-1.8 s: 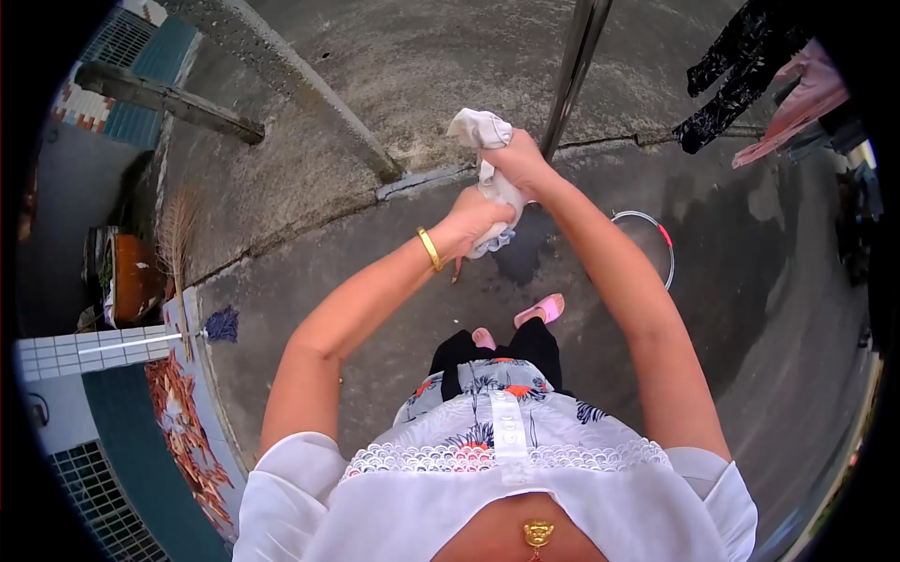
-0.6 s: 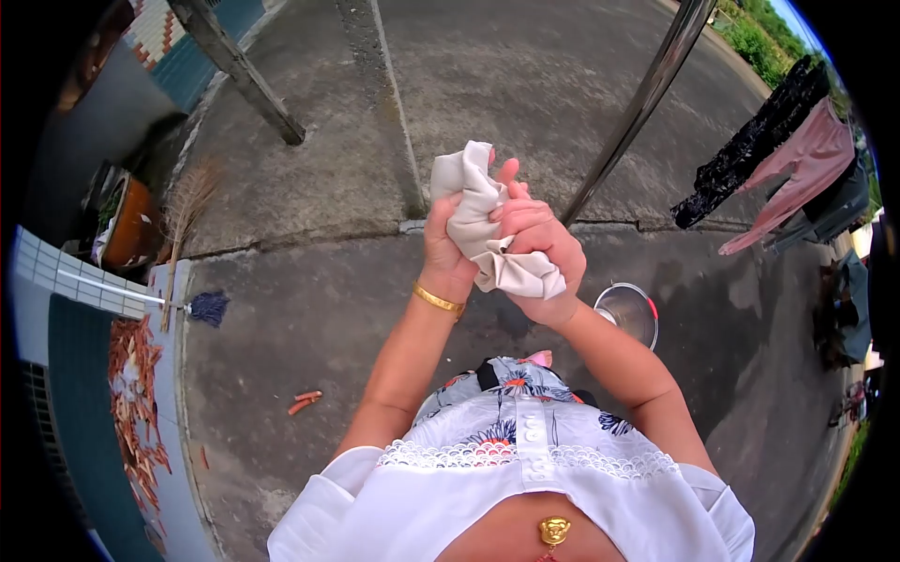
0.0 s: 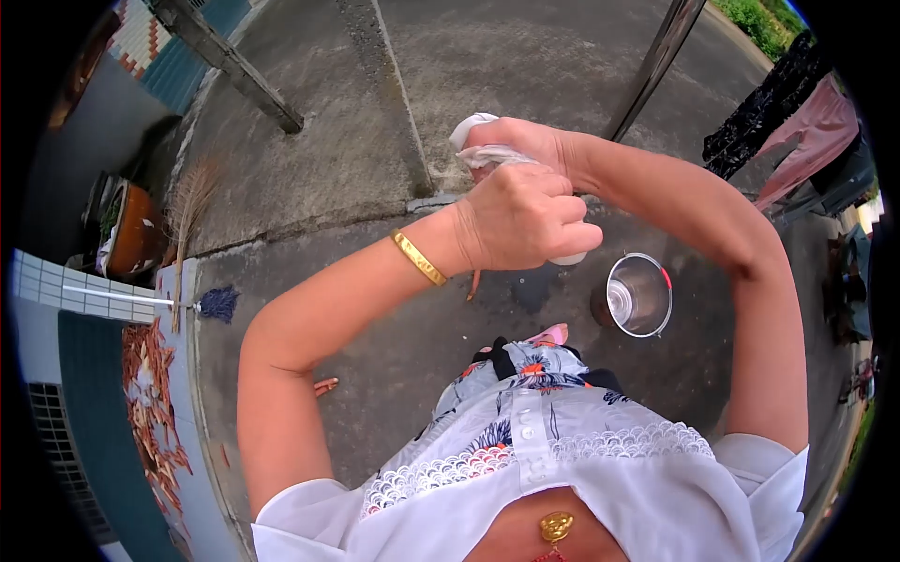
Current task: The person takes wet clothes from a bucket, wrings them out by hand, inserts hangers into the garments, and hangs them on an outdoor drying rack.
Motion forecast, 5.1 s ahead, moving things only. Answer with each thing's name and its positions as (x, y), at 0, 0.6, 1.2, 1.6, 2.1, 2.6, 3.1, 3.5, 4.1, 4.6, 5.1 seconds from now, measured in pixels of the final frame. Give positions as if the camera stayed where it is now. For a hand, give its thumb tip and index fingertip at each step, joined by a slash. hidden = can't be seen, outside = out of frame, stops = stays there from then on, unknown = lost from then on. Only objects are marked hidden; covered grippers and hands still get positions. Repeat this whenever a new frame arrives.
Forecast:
beige bra: (492, 157) (479, 170) (507, 230) (665, 277) (782, 370) (818, 379) (842, 340) (862, 303) (863, 273) (862, 241) (860, 231)
light grey underwear: hidden hidden hidden (625, 274) (740, 317) (807, 345) (839, 305) (860, 275) (853, 262) (859, 224) (860, 216)
left hand: (559, 235)/(560, 230) (512, 232)/(522, 227) (482, 207)/(516, 199) (639, 258)/(648, 247) (746, 309)/(754, 296) (819, 356)/(823, 340) (846, 316)/(844, 313) (866, 282)/(864, 279) (860, 267)/(855, 265) (861, 236)/(858, 233) (862, 226)/(858, 222)
right hand: (469, 146)/(485, 159) (464, 146)/(478, 147) (556, 266)/(542, 244) (715, 241)/(701, 241) (812, 347)/(806, 346) (837, 354)/(832, 355) (852, 336)/(850, 339) (870, 319)/(868, 309) (872, 262)/(871, 259) unknown

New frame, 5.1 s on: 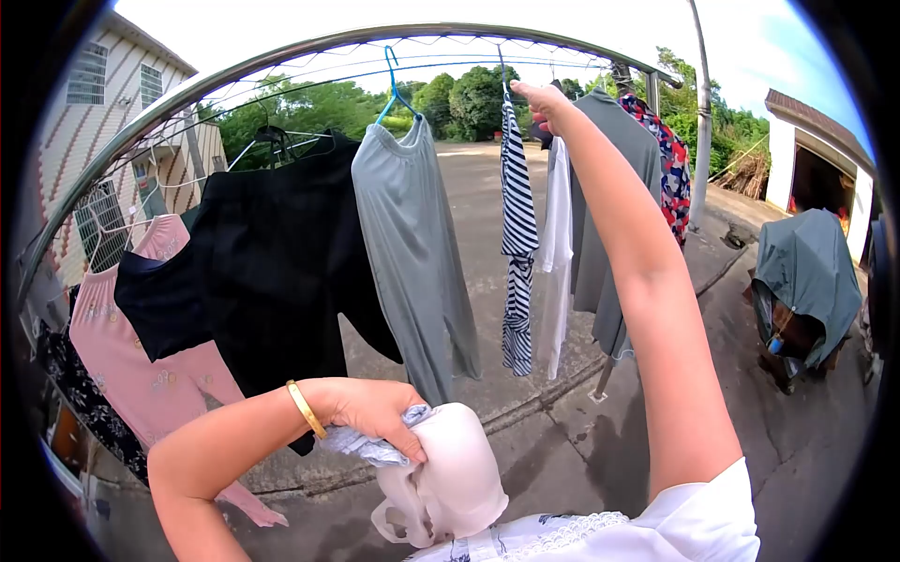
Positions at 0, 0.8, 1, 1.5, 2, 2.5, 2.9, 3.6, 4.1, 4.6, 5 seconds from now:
beige bra: (450, 475) (486, 391) (476, 383) (567, 196) (548, 246) (548, 257) (536, 154) (502, 134) (529, 165) stops
light grey underwear: (373, 441) (406, 365) (399, 355) (464, 153) (448, 172) (413, 170) (402, 313) (326, 369) (343, 373) (303, 400) (232, 511)
striped shirt on purple hanger: (517, 232) (504, 182) (513, 160) (488, 245) (463, 324) (489, 326) (515, 231) (518, 217) (526, 243) stops
left hand: (427, 463)/(421, 454) (466, 384)/(460, 380) (453, 376)/(453, 373) (544, 146)/(534, 162) (516, 162)/(509, 177) (465, 138)/(450, 143) (448, 278)/(443, 283) (352, 340)/(356, 343) (364, 345)/(367, 351) (252, 349)/(285, 358) (186, 519)/(188, 524)
right hand: (508, 88)/(526, 103) (494, 115)/(496, 110) (497, 112)/(500, 108) (515, 242)/(516, 229) (544, 324)/(536, 306) (564, 251)/(555, 222) (540, 133)/(531, 107) (504, 118)/(502, 112) (567, 177)/(561, 167) (425, 422)/(410, 395) (240, 467)/(240, 471)

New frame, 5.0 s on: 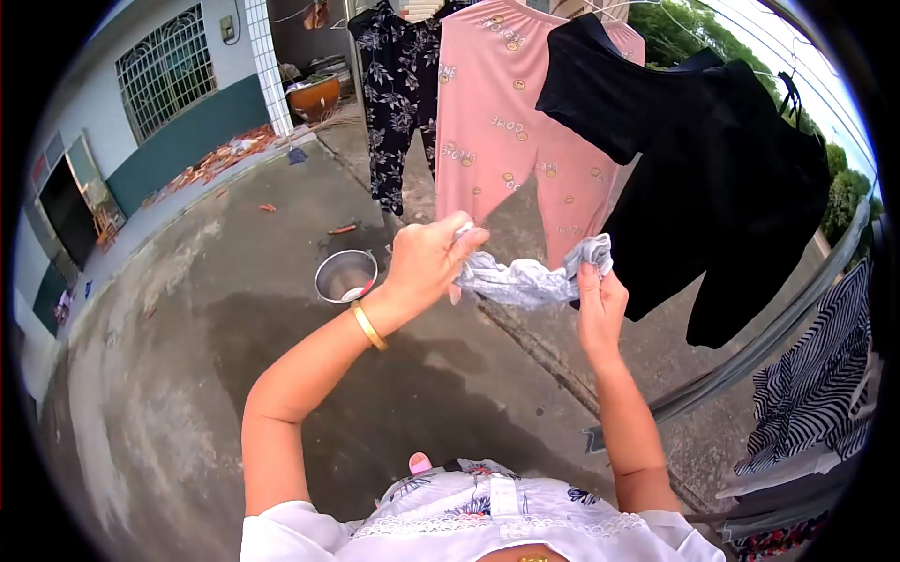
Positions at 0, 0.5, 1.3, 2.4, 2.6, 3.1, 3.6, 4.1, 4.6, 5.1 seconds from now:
light grey underwear: (532, 278) (355, 270) (350, 184) (330, 118) (328, 122) (333, 102) (325, 99) (301, 88) (304, 63) (354, 37)
black floral pants on wire hanger: (398, 91) (398, 91) (398, 91) (398, 91) (398, 91) (398, 91) (398, 91) (387, 55) (390, 49) (388, 82)
left hand: (481, 236)/(465, 239) (349, 282)/(366, 243) (317, 170)/(324, 187) (317, 108)/(316, 115) (327, 113)/(326, 115) (315, 95)/(325, 101) (333, 67)/(341, 73) (312, 77)/(313, 86) (316, 47)/(319, 56) outside
right hand: (588, 261)/(574, 261) (346, 248)/(364, 264) (382, 164)/(386, 164) (350, 109)/(353, 112) (338, 88)/(340, 93) (365, 86)/(372, 91) (404, 25)/(405, 26) outside outside (392, 22)/(388, 28)

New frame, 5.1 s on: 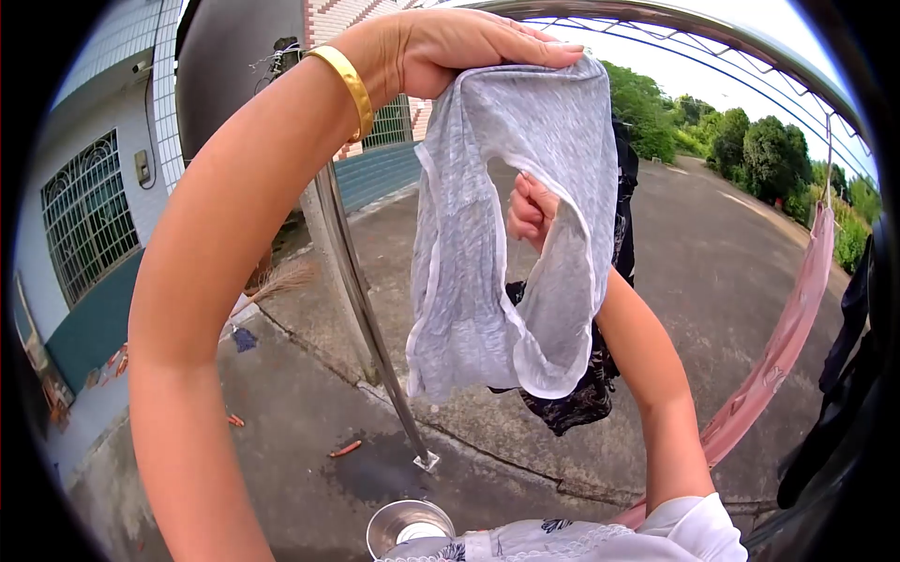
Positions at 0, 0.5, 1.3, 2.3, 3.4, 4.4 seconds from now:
light grey underwear: (506, 232) (543, 255) (602, 241) (573, 177) (639, 207) (631, 182)
black floral pants on wire hanger: (577, 351) (580, 376) (596, 365) (602, 284) (603, 327) (618, 341)
left hand: (582, 57)/(584, 88) (552, 84)/(548, 108) (603, 140)/(575, 156) (556, 127)/(540, 142) (556, 103)/(520, 94) (575, 216)/(569, 214)
right hand: (532, 165)/(520, 181) (574, 225)/(559, 246) (655, 133)/(651, 147) (595, 81)/(594, 91) (681, 258)/(668, 255) (684, 112)/(689, 93)

